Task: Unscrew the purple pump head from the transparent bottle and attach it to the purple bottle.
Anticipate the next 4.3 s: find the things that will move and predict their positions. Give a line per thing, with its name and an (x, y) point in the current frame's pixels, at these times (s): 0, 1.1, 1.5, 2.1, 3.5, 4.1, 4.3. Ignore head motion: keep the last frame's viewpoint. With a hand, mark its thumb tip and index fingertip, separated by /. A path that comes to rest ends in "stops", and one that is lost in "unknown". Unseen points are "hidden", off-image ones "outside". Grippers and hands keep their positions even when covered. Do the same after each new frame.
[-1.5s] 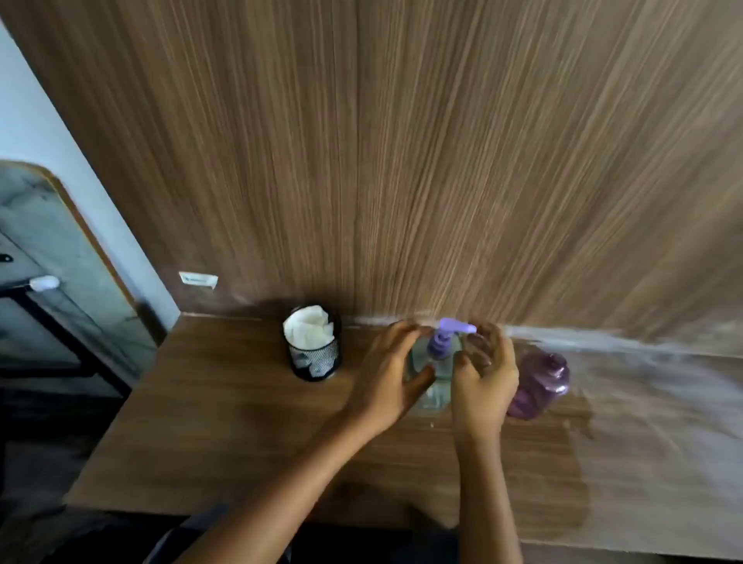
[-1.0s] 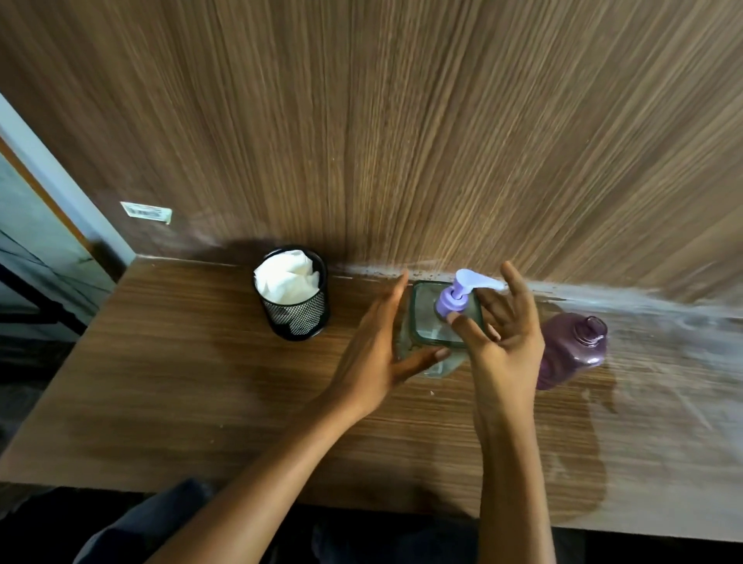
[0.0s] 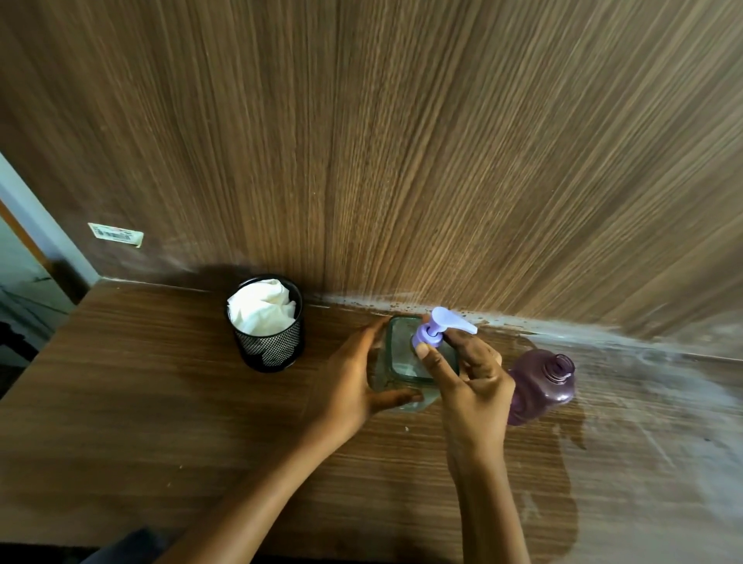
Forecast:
right hand: (413, 344)/(431, 327) (411, 343)/(420, 332) (405, 337)/(432, 320) (401, 339)/(429, 322) (429, 347)/(431, 321) (426, 344)/(428, 322) (405, 343)/(434, 312)

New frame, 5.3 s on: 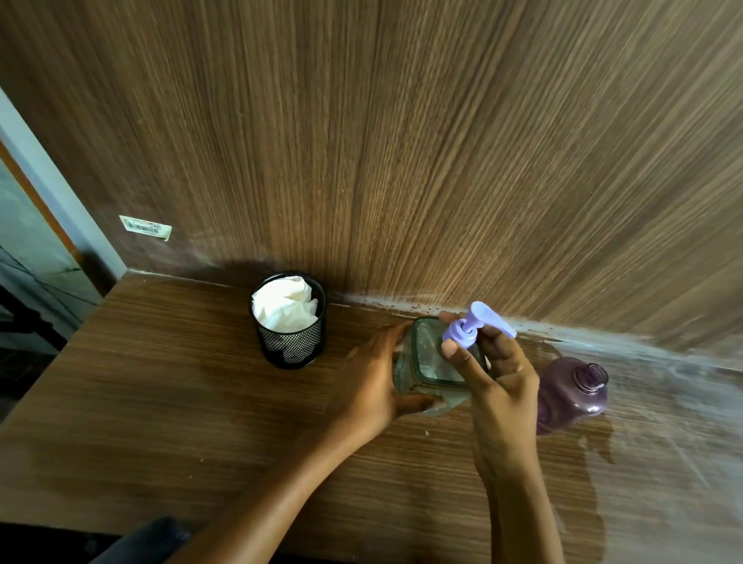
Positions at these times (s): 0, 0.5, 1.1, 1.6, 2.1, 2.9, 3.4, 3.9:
purple pump head: (470, 324) (641, 304) outside (711, 356) (619, 347) (615, 366) (600, 359) (601, 357)
purple bottle: (569, 394) (569, 394) (607, 416) (577, 386) (576, 384) (567, 403) stops
left hand: (451, 402)/(420, 320) (448, 407)/(421, 324) (636, 441)/(616, 350) (617, 394)/(592, 371) (615, 393)/(587, 359) (566, 396)/(561, 360) (569, 395)/(568, 357) (567, 394)/(568, 357)
right hand: (441, 344)/(456, 316) (617, 308)/(635, 308) outside (668, 364)/(689, 345) (598, 370)/(608, 344) (625, 390)/(627, 358) (593, 392)/(599, 356) (585, 388)/(601, 349)

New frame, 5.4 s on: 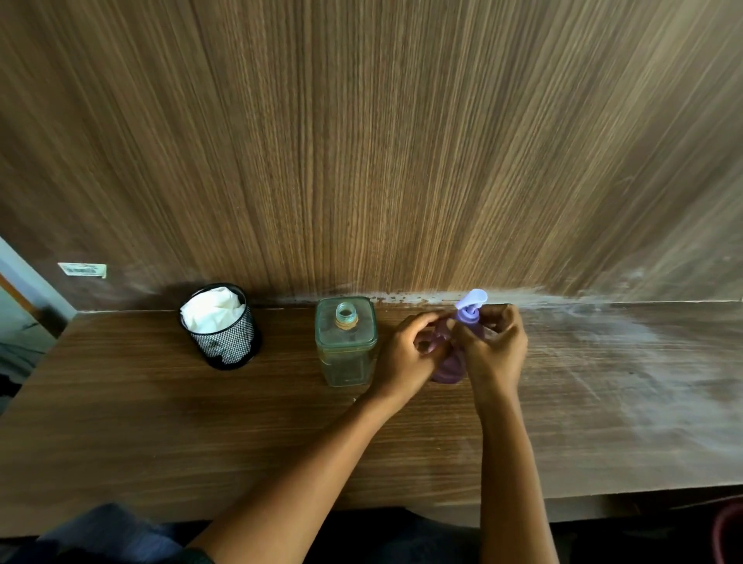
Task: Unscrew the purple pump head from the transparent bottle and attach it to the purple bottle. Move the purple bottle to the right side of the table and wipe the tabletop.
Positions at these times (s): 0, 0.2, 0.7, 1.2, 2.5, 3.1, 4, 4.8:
purple pump head: (470, 307) (471, 306) (472, 304) (469, 306) (473, 306) (474, 307) (481, 320) (484, 324)
transparent green square bottle: (346, 341) (346, 341) (346, 341) (346, 341) (346, 341) (346, 341) (346, 341) (317, 348)
left hand: (452, 339)/(447, 310) (450, 339)/(446, 312) (452, 340)/(446, 313) (456, 342)/(451, 316) (456, 341)/(442, 314) (434, 357)/(440, 314) (308, 381)/(308, 370) (327, 370)/(298, 308)
right hand: (450, 323)/(470, 311) (448, 325)/(470, 302) (449, 319)/(476, 312) (461, 321)/(465, 304) (456, 321)/(470, 308) (458, 329)/(474, 298) (434, 364)/(467, 316) (445, 352)/(503, 301)

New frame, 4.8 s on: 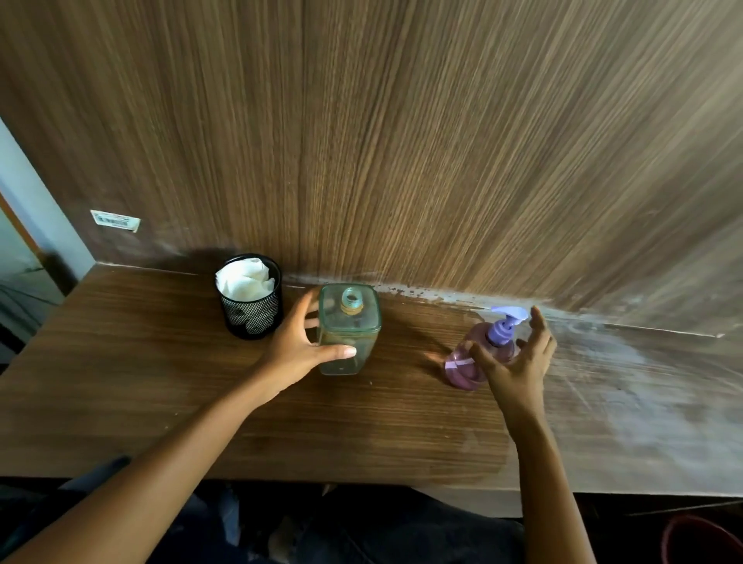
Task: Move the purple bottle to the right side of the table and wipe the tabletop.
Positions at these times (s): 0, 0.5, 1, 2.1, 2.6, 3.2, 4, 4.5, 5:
purple pump head: (505, 327) (502, 326) (501, 326) (500, 327) (500, 325) (499, 326) (498, 326) (503, 326) (515, 301)
transparent green square bottle: (347, 329) (316, 345) stops
purple bottle: (476, 357) (475, 355) (475, 356) (473, 355) (473, 353) (472, 354) (472, 354) (476, 353) (490, 332)
left hand: (356, 351)/(331, 289) (320, 373)/(299, 307) (315, 381)/(297, 311) stops
right hand: (465, 348)/(525, 308) (469, 357)/(514, 304) (460, 356)/(523, 306) (459, 355)/(517, 308) (457, 355)/(516, 307) (459, 354)/(511, 309) (458, 355)/(511, 309) (460, 352)/(531, 304) (475, 328)/(510, 316)

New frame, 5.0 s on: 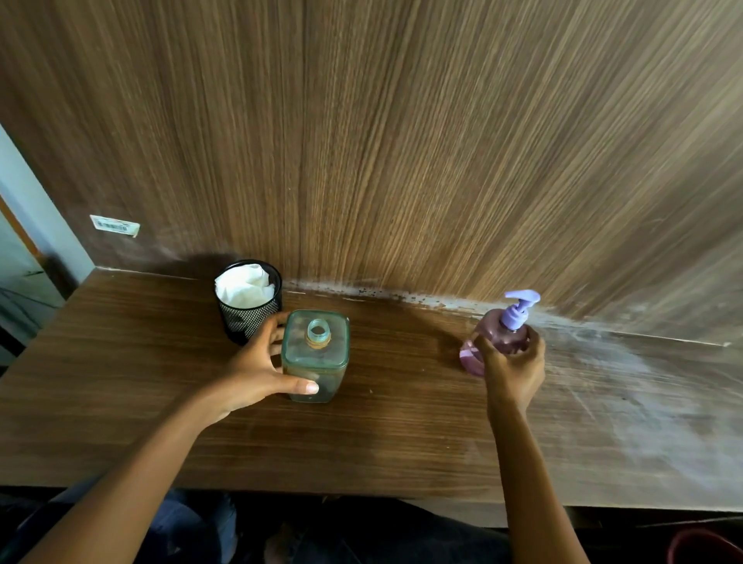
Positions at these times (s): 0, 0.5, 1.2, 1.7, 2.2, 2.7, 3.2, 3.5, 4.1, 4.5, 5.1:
purple pump head: (519, 309) (511, 278) stops
transparent green square bottle: (316, 355) (315, 356) (318, 355) (317, 345) (498, 340) (535, 361) stops
purple bottle: (493, 341) (485, 310) stops
white tissue: hidden hidden hidden hidden hidden hidden hidden (238, 287) (240, 277) (244, 267) (227, 260)
left hand: (315, 389)/(300, 316) (317, 392)/(300, 313) (321, 389)/(302, 315) (235, 340)/(264, 323) (221, 300)/(247, 296) (230, 301)/(256, 298) (187, 283)/(191, 262) (198, 294)/(202, 270) (192, 281)/(186, 258) (217, 267)/(208, 240) (217, 257)/(207, 251)
right hand: (478, 337)/(514, 325) (472, 303)/(503, 292) (383, 328)/(398, 291) (274, 358)/(337, 312) (474, 346)/(526, 318) (520, 363)/(569, 341) (385, 309)/(376, 299) (262, 281)/(262, 281) (260, 265)/(259, 269) (269, 257)/(262, 252) (247, 265)/(246, 259)

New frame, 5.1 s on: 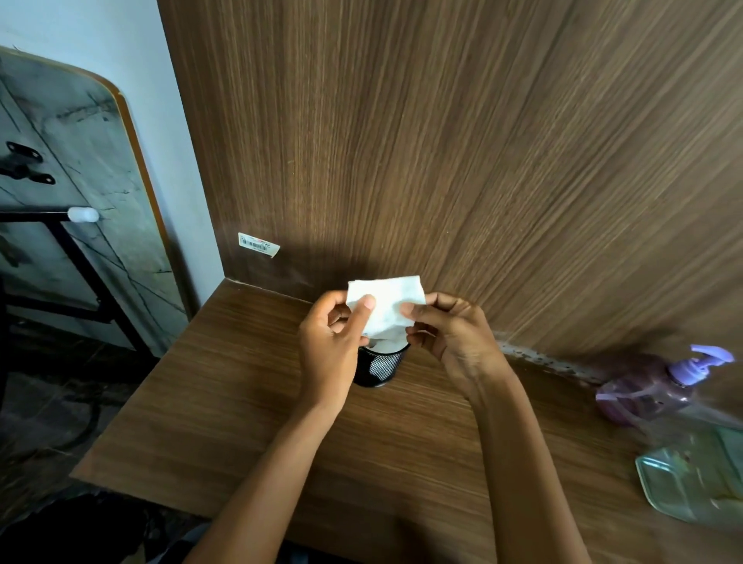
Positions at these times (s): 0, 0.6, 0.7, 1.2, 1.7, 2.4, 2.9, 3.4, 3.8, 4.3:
white tissue: (385, 306) (411, 311) (410, 310) (414, 322) (637, 452) (565, 436) (554, 472) (518, 432) (460, 449) (541, 439)
left hand: (369, 299)/(363, 292) (404, 313)/(403, 305) (382, 299)/(385, 297) (403, 309)/(405, 302) (457, 382)/(474, 385) (418, 374)/(428, 366) (409, 370)/(418, 358) (404, 364)/(414, 357) (406, 366)/(416, 361) (409, 374)/(420, 368)
right hand: (396, 311)/(403, 307) (428, 294)/(415, 304) (439, 290)/(438, 305) (419, 318)/(425, 310) (621, 468)/(617, 451) (504, 408)/(566, 412) (503, 499)/(536, 434) (466, 452)/(503, 400) (399, 483)/(446, 413) (478, 447)/(529, 410)

